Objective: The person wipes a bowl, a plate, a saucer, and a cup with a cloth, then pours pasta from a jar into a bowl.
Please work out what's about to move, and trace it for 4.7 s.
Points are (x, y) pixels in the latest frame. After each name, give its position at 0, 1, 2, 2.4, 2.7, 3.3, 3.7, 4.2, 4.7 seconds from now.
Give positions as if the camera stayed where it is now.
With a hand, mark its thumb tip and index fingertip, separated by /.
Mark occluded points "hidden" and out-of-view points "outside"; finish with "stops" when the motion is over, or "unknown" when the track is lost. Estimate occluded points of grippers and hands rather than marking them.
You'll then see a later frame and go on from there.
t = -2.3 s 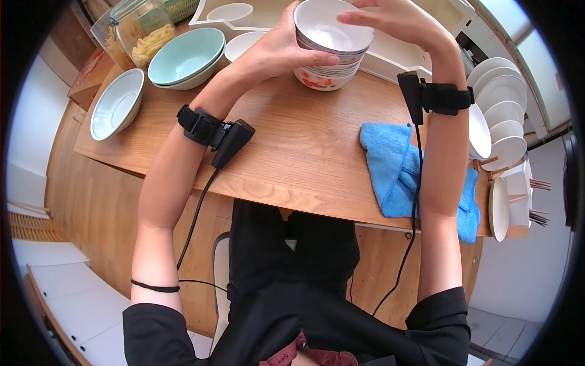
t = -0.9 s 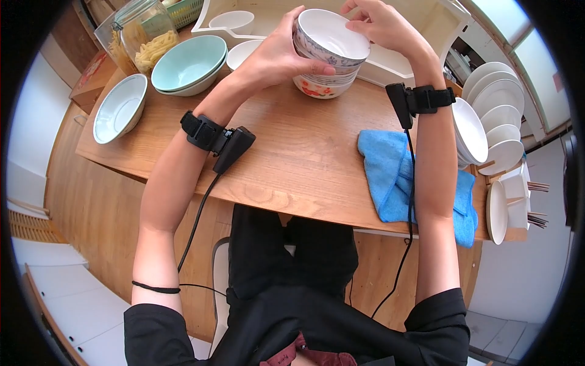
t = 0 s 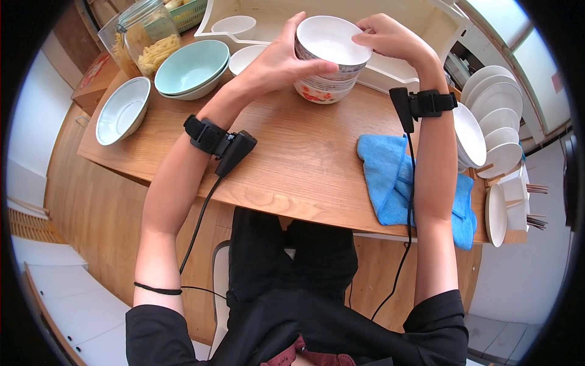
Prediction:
blue floral bowls: (333, 44) (333, 44) (329, 43) (326, 44) (327, 44) (327, 30) (323, 17) (326, 17) (322, 14)
left hand: (335, 72)/(303, 18) (331, 83)/(306, 21) (330, 78)/(315, 25) (331, 80)/(313, 24) (331, 77)/(313, 25) (327, 67)/(308, 3) (324, 48)/outside (326, 46)/outside (321, 42)/outside
right hand: (354, 37)/(355, 36) (340, 39)/(348, 20) (336, 77)/(326, 18) (332, 79)/(322, 17) (334, 77)/(325, 17) (337, 66)/(324, 4) (331, 54)/outside (331, 56)/outside (324, 47)/outside

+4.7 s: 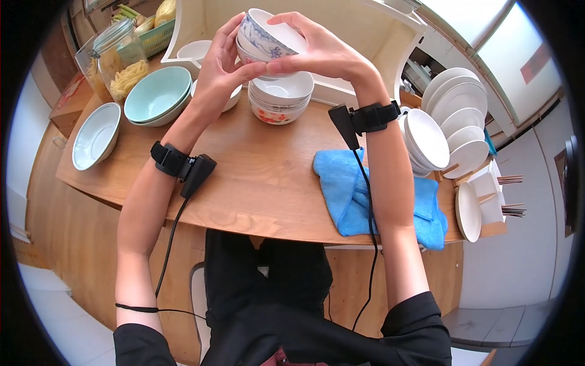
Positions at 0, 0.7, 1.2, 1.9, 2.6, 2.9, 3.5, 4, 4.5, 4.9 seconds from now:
blue floral bowls: (269, 40) (344, 50) (347, 66) (350, 72) stops
small white bowl: (218, 93) (218, 93) (218, 93) (218, 93) (224, 92) (227, 77) (338, 21) (368, 41) (350, 57) (350, 62)
left hand: (269, 67)/(247, 18) (247, 49)/(239, 16) (234, 40)/(232, 16) (235, 53)/(237, 44) (228, 114)/(216, 107) (223, 79)/(215, 74) (326, 21)/(328, 14) (292, 73)/(287, 31) (294, 79)/(288, 37) (296, 77)/(289, 39)
right hand: (272, 72)/(275, 24) (337, 53)/(354, 40) (338, 74)/(354, 56) (356, 54)/(367, 32) (325, 61)/(329, 35) (313, 41)/(315, 10) (338, 42)/(346, 28) (367, 56)/(378, 51) (354, 69)/(364, 65) (354, 79)/(363, 76)

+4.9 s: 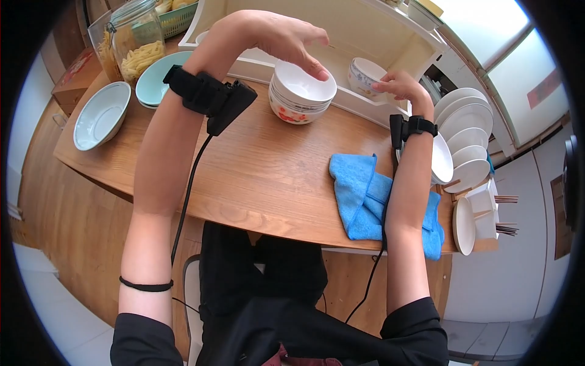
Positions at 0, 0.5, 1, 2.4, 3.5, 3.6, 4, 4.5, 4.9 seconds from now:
blue floral bowls: (367, 80) (367, 79) (366, 72) (368, 71) (379, 64) stops
small white bowl: (369, 70) (369, 70) (370, 65) (371, 64) (382, 59) stops
right hand: (371, 87)/(379, 85) (366, 92)/(376, 90) (361, 79)/(375, 84) (364, 81)/(376, 84) (365, 84)/(366, 82) (366, 85)/(366, 84) (326, 51)/(331, 54) (333, 85)/(328, 84) (323, 91)/(323, 89)

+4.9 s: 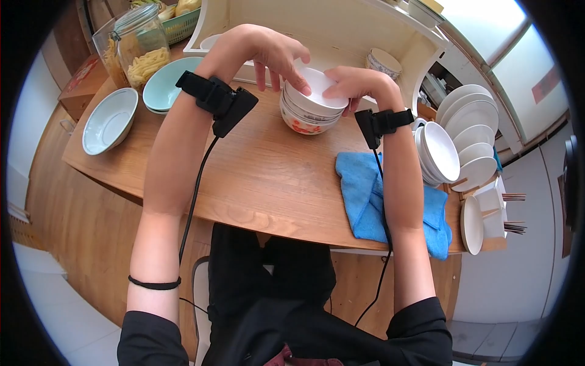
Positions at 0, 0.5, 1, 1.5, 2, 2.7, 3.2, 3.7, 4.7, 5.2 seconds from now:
stack of bowls with red flowers: (313, 102) (319, 103) (322, 101) (375, 56) (385, 78) (390, 84) (388, 83) (386, 82) (336, 72) (336, 72)
shallow white dish: (441, 152) (441, 152) (441, 152) (441, 152) (441, 152) (441, 152) (441, 152) (441, 152) (440, 151) (433, 96)
left hand: (307, 93)/(294, 61) (317, 130)/(300, 63) (335, 134)/(303, 76) (377, 83)/(366, 44) (385, 101)/(390, 75) (380, 99)/(377, 85) (384, 102)/(374, 88) (373, 100)/(369, 79) (362, 41)/(356, 14) (356, 53)/(349, 30)
right hand: (326, 92)/(326, 90) (323, 74)/(328, 87) (348, 93)/(336, 92) (391, 49)/(381, 49) (390, 71)/(389, 77) (409, 49)/(417, 52) (419, 35)/(425, 31) (463, 102)/(464, 104) (452, 156)/(456, 164) (451, 98)/(451, 100)

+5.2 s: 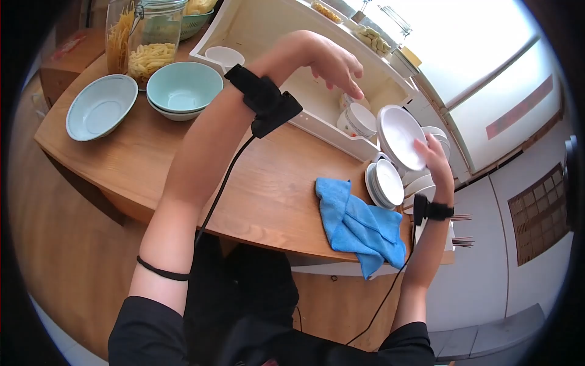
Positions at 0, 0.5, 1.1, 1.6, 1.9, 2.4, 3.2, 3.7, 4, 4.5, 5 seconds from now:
shallow white dish: (402, 138) (314, 90) (310, 86) (314, 86) (314, 87) (316, 92) stops
small white plate: (389, 182) (389, 182) (389, 182) (389, 182) (389, 182) (389, 182) (391, 173) (327, 77) (313, 78) (318, 86) (319, 85)
left hand: (361, 102)/(352, 78) (341, 78)/(330, 54) (327, 71)/(316, 55) (327, 66)/(316, 51) (327, 69)/(316, 53) (332, 65)/(321, 41) (337, 69)/(329, 41) unknown
right hand: (415, 140)/(414, 141) (326, 94)/(325, 99) (302, 96)/(310, 102) (309, 95)/(315, 102) (309, 95)/(316, 102) (392, 136)/(392, 132) (393, 189)/(396, 185) (332, 91)/(338, 91) (314, 87)/(320, 88) (310, 92)/(312, 84) (310, 94)/(311, 85)

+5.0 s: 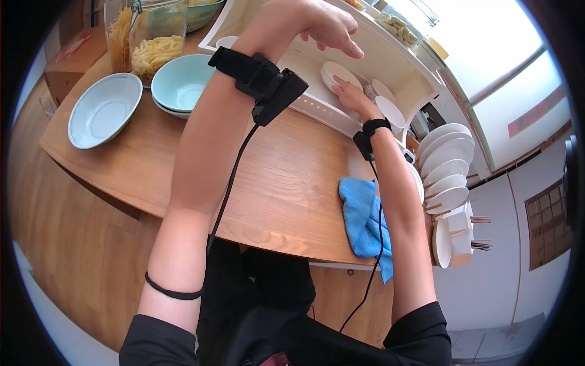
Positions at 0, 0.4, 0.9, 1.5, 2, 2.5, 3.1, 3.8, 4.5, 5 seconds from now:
white saucer: hidden hidden (410, 182) (413, 144) (352, 69) (337, 76) (346, 78) stops
stack of white plates topped by a pale blue saucer: (401, 190) (401, 190) (401, 190) (401, 190) (401, 190) (401, 190) (401, 190) (407, 187) (387, 178) (336, 157)
left hand: (356, 54)/(344, 26) (356, 56)/(345, 30) (366, 63)/(354, 35) (361, 61)/(349, 38) (342, 72)/(333, 77) (326, 80)/(327, 86) (325, 79)/(327, 85) (350, 100)/(351, 106) (354, 125)/(348, 131) (319, 134)/(303, 133)
right hand: (332, 86)/(332, 76) (353, 90)/(354, 73) (395, 202)/(409, 181) (417, 162)/(414, 152) (353, 76)/(355, 79) (337, 86)/(343, 75) (366, 90)/(368, 80) (408, 190)/(413, 203) (396, 169)/(392, 164) (344, 141)/(337, 131)

